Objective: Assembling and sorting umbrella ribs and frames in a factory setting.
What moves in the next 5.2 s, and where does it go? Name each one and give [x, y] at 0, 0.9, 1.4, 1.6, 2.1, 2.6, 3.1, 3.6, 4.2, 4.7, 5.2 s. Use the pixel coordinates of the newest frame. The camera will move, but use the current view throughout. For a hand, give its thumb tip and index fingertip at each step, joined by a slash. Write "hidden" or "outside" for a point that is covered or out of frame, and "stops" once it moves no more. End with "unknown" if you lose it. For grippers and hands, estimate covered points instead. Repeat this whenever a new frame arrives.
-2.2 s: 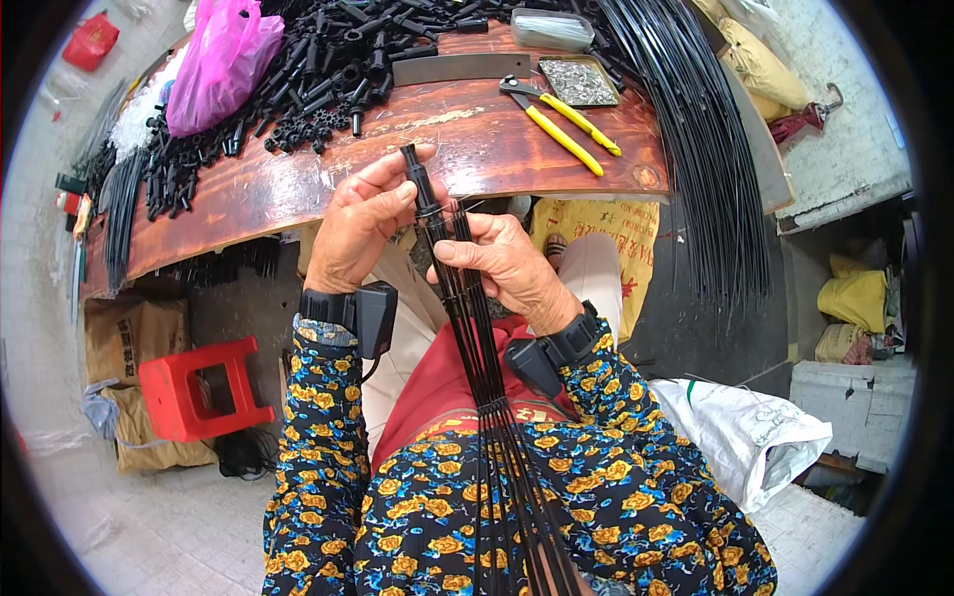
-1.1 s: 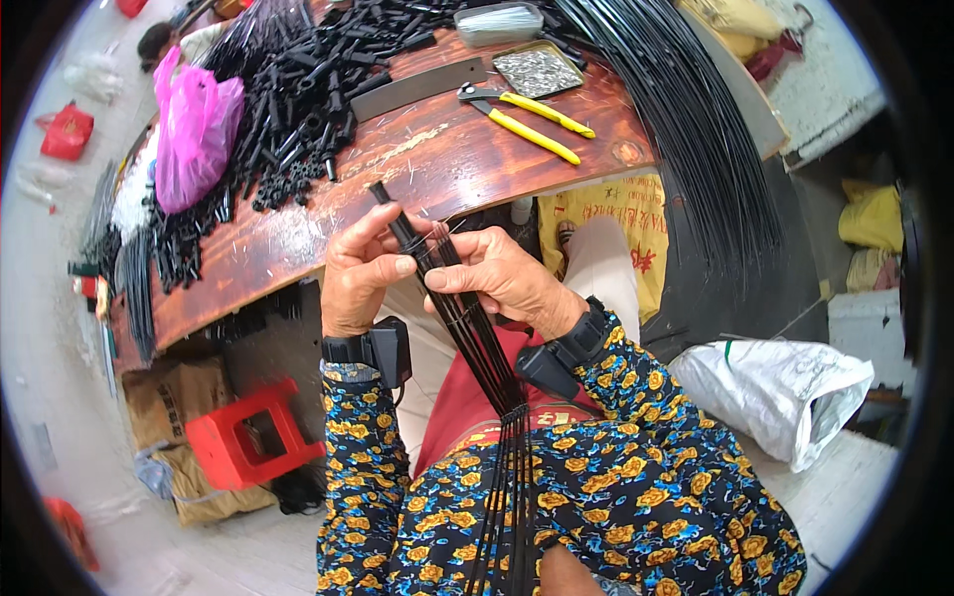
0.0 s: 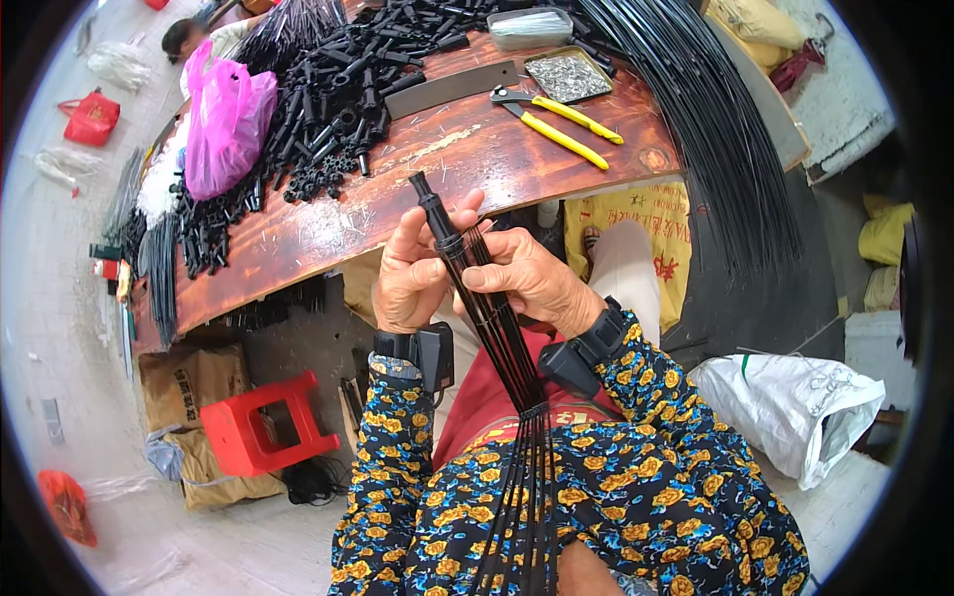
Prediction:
black umbrella rib frame: [496, 328] [497, 305] [435, 296] [429, 303] [434, 292] [437, 292] [415, 301] [413, 300] [414, 301] stops
left hand: [441, 275]/[414, 206] [536, 517]/[560, 390] [409, 232]/[399, 215] [402, 231]/[395, 226] [395, 225]/[391, 212] [372, 239]/[390, 220] [367, 236]/[379, 228] [360, 235]/[371, 230] [364, 236]/[374, 233] [355, 254]/[379, 225] [335, 259]/[365, 229]
right hand: [465, 275]/[450, 268] [458, 251]/[451, 247] [411, 258]/[395, 234] [404, 268]/[388, 234] [420, 269]/[434, 259] [432, 262]/[431, 273] [397, 270]/[417, 287] [390, 269]/[411, 289] [390, 268]/[413, 288] [410, 278]/[405, 278] [385, 284]/[397, 280]

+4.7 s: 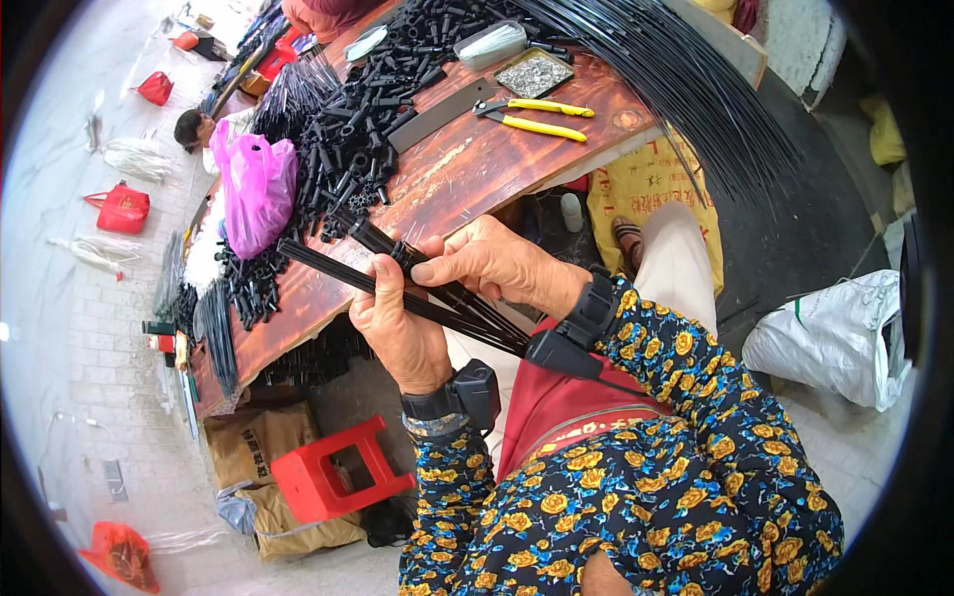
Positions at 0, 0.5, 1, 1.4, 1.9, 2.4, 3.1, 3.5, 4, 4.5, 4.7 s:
black umbrella rib frame: [429, 302] [434, 306] [436, 294] [441, 280] [451, 278] [449, 278] [429, 291] [428, 293] [426, 289] [433, 272] [433, 271]
left hand: [370, 262]/[390, 239] [356, 271]/[380, 245] [363, 265]/[407, 236] [378, 255]/[424, 227] [379, 250]/[426, 223] [375, 261]/[451, 229] [364, 274]/[394, 215] [366, 276]/[416, 221] [363, 274]/[425, 222] stops
right hand: [420, 274]/[420, 279] [405, 288]/[418, 286] [418, 285]/[446, 274] [434, 276]/[455, 274] [436, 254]/[446, 241] [452, 273]/[440, 256] [427, 272]/[421, 248] [432, 247]/[442, 275] [440, 246]/[434, 272] [448, 243]/[441, 251] [444, 248]/[446, 251]

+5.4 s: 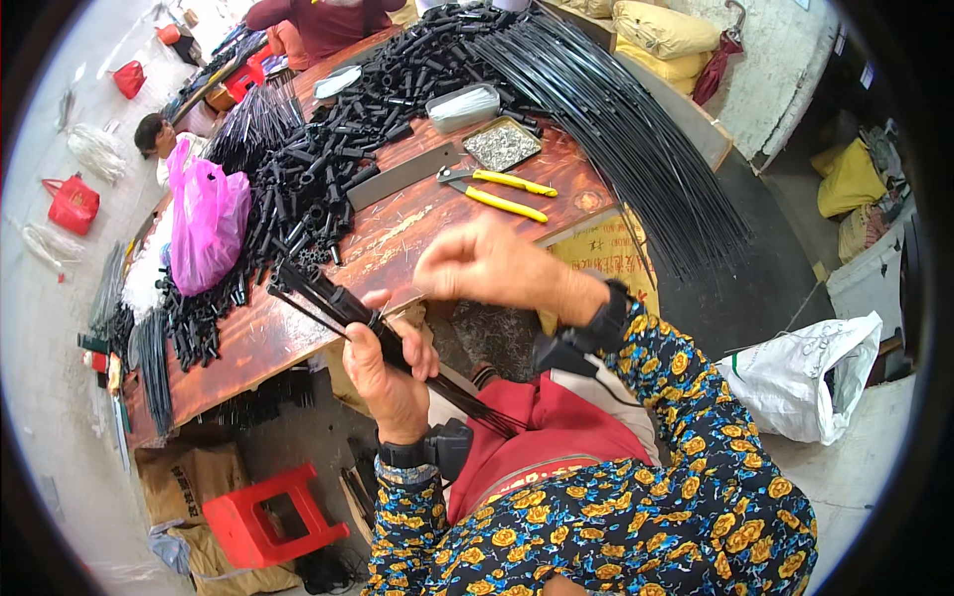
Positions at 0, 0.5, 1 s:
yellow-handled cutting pliers: [498, 189] [500, 202] [490, 340]
left hand: [339, 327]/[384, 293] [329, 339]/[390, 338] [319, 337]/[397, 286]
right hand: [424, 280]/[423, 279] [487, 211]/[516, 186] [491, 369]/[467, 350]

